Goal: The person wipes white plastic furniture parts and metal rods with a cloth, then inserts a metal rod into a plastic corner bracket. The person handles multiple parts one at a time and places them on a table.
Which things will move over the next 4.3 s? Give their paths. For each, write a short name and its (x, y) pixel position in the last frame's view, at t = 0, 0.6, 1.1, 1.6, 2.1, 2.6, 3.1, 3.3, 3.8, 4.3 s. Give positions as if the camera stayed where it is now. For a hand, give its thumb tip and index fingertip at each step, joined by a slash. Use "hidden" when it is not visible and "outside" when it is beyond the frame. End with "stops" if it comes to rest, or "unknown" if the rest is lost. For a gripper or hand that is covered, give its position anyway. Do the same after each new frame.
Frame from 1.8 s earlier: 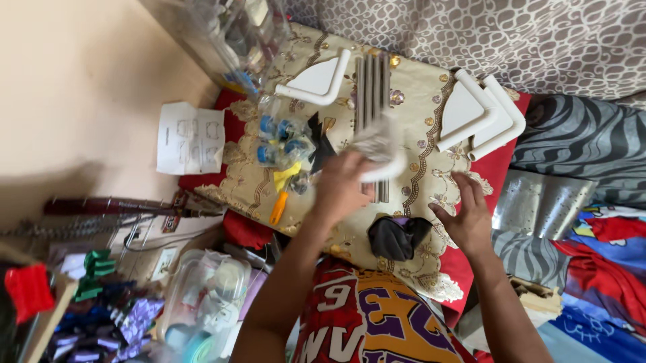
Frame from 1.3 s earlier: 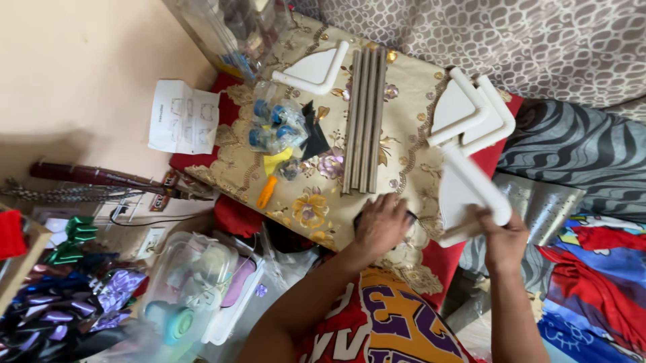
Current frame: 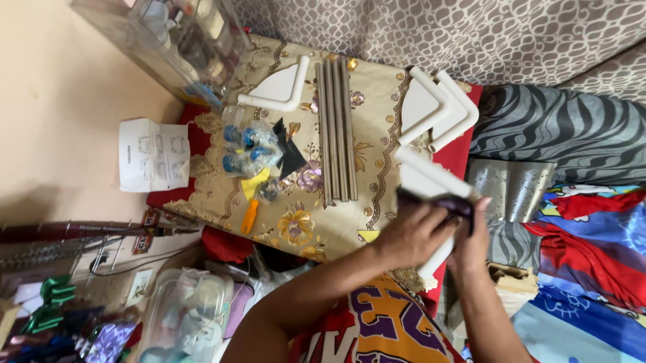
white plastic corner bracket: (436, 197) (446, 229) (447, 229) (459, 220) (523, 188) (504, 211) (480, 232) (468, 233) (461, 242) (490, 229)
dark grey and purple cloth: (436, 206) (377, 205) (372, 202) (402, 193) (455, 230) (479, 190) (396, 190) (429, 190) (416, 222) (419, 221)
left hand: (445, 234)/(453, 217) (456, 215)/(457, 198) (451, 206)/(441, 198) (382, 158)/(410, 157) (455, 231)/(464, 216) (483, 227)/(489, 194) (379, 129)/(394, 131) (452, 156)/(462, 147) (464, 199)/(458, 182) (440, 232)/(440, 210)
right hand: (491, 203)/(455, 198) (432, 233)/(433, 219) (440, 228)/(439, 218) (473, 217)/(473, 202) (519, 192)/(499, 182) (472, 198)/(450, 189) (446, 229)/(425, 237) (450, 234)/(425, 247) (469, 234)/(436, 226) (498, 221)/(459, 204)

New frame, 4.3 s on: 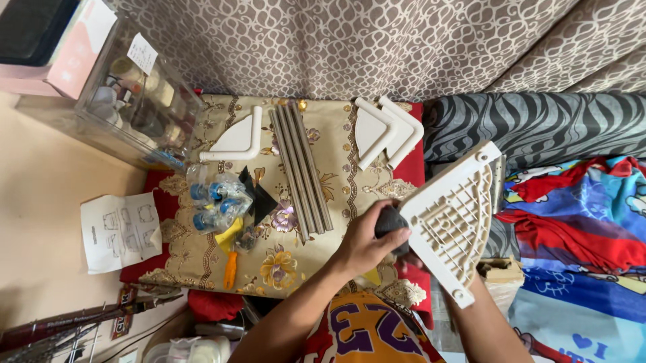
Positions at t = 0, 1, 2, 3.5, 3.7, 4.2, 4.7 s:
white plastic corner bracket: (451, 222) (448, 207) (394, 240) (460, 197) (459, 195) (459, 207) (446, 213)
dark grey and purple cloth: (392, 228) (412, 238) (410, 204) (355, 211) (350, 198) (365, 221) (398, 220)
left hand: (404, 234)/(403, 214) (422, 261)/(405, 210) (393, 186)/(407, 192) (356, 192)/(349, 177) (368, 209)/(346, 185) (365, 194)/(362, 188) (413, 226)/(394, 211)
right hand: (455, 214)/(420, 204) (461, 210)/(443, 195) (406, 233)/(405, 234) (499, 213)/(471, 193) (494, 212)/(465, 185) (492, 225)/(464, 201) (477, 231)/(457, 222)

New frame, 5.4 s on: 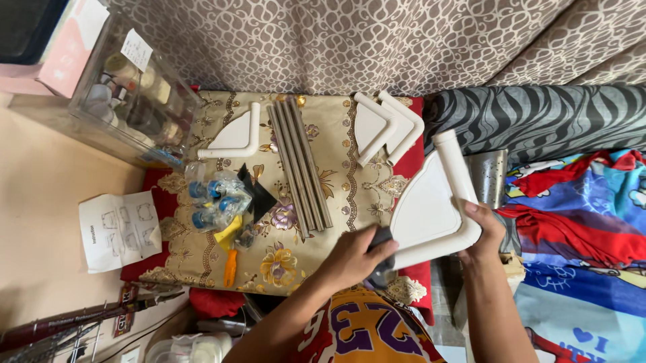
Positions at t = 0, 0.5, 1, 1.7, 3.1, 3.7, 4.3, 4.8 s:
white plastic corner bracket: (436, 210) (377, 196) (359, 134) (360, 112) (356, 125) stops
white plastic corner bracket: (236, 135) (236, 135) (236, 135) (236, 135) (297, 110) (416, 204) (431, 223) (440, 209)
dark grey and purple cloth: (382, 254) (353, 252) (310, 265) (287, 250) (248, 180) (379, 190) (365, 187) (352, 185)
left hand: (395, 247)/(386, 250) (355, 228)/(359, 233) (309, 248)/(304, 248) (281, 234)/(284, 238) (255, 199)/(242, 179) (383, 193)/(374, 168) (431, 195)/(420, 192) (428, 210)/(419, 185)
right hand: (472, 207)/(450, 201) (388, 221)/(385, 210) (359, 143)/(365, 138) (332, 125)/(337, 121) (317, 132)/(320, 114) (434, 219)/(434, 200) (428, 224)/(433, 208) (447, 222)/(444, 202)

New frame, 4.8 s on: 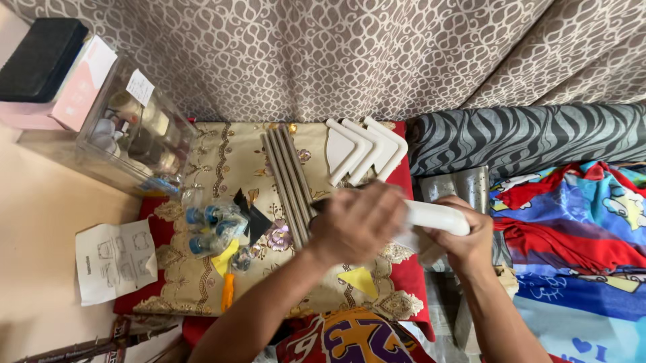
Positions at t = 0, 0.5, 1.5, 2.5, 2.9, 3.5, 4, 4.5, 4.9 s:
white plastic corner bracket: (424, 222) (419, 229) (420, 233) (449, 180) (438, 182) (400, 222) (395, 254) (391, 238) (400, 231)
dark grey and purple cloth: (338, 203) (338, 204) (365, 230) (388, 238) (371, 224) (360, 236) (361, 244) (365, 250) (376, 238)
left hand: (410, 222)/(400, 199) (398, 221)/(387, 201) (365, 199)/(359, 203) (389, 246)/(382, 216) (382, 234)/(372, 207) (376, 213)/(372, 213) (371, 199)/(368, 197) (382, 224)/(367, 204) (384, 216)/(369, 194)
right hand: (433, 234)/(428, 215) (426, 237)/(420, 223) (431, 239)/(433, 224) (483, 178)/(466, 161) (463, 183)/(457, 164) (403, 200)/(394, 191) (377, 252)/(378, 214) (380, 245)/(377, 214) (390, 235)/(389, 206)

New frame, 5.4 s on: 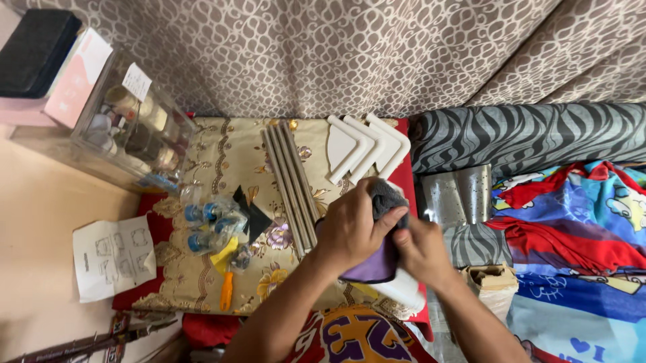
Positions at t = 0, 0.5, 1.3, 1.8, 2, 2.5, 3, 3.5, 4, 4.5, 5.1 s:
white plastic corner bracket: (402, 272) (420, 214) (415, 228) (413, 237) (423, 240) (459, 251) (443, 282) (417, 240) (417, 230) (436, 222) (429, 235)
dark grey and purple cloth: (380, 234) (385, 256) (411, 267) (406, 269) (398, 261) (334, 221) (400, 207) (361, 203) (346, 216) (338, 198) (368, 200)
left hand: (399, 211)/(377, 182) (396, 261)/(377, 239) (411, 233)/(400, 216) (414, 248)/(408, 223) (407, 227)/(400, 220) (343, 204)/(339, 197) (404, 214)/(412, 207) (362, 188)/(370, 176) (352, 188)/(363, 190) (326, 203)/(346, 174) (368, 214)/(377, 193)
right hand: (396, 232)/(393, 230) (441, 206)/(422, 194) (410, 219)/(399, 212) (402, 222)/(389, 222) (397, 223)/(386, 220) (454, 224)/(432, 241) (416, 239)/(405, 273) (453, 207)/(426, 208) (456, 235)/(459, 217) (499, 221)/(480, 206) (477, 221)/(457, 221)

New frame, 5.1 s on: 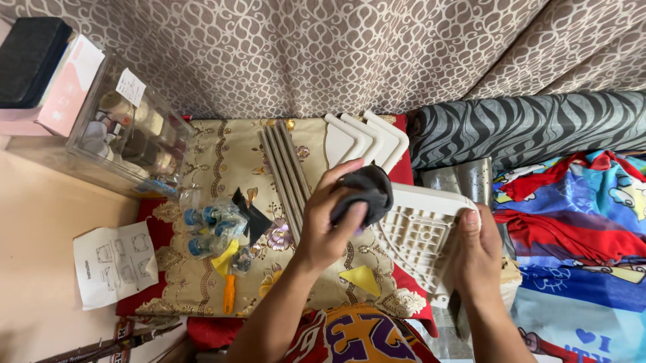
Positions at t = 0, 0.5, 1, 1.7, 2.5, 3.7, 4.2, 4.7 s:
white plastic corner bracket: (426, 232) (417, 267) (423, 230) (406, 214) (425, 169) (416, 178) (431, 189) (400, 211)
dark grey and purple cloth: (363, 198) (356, 207) (370, 221) (352, 199) (391, 208) (389, 238) (377, 220) (377, 186)
left hand: (363, 212)/(371, 191) (434, 226)/(417, 208) (367, 206)/(365, 180) (334, 197)/(349, 175) (419, 238)/(414, 220) (389, 234)/(377, 221) (392, 225)/(380, 211) (376, 196)/(369, 170)
right hand: (474, 217)/(455, 217) (448, 241)/(413, 232) (499, 210)/(453, 200) (452, 196)/(423, 192) (460, 193)/(440, 179) (455, 187)/(436, 171) (455, 213)/(451, 186) (415, 205)/(403, 194)

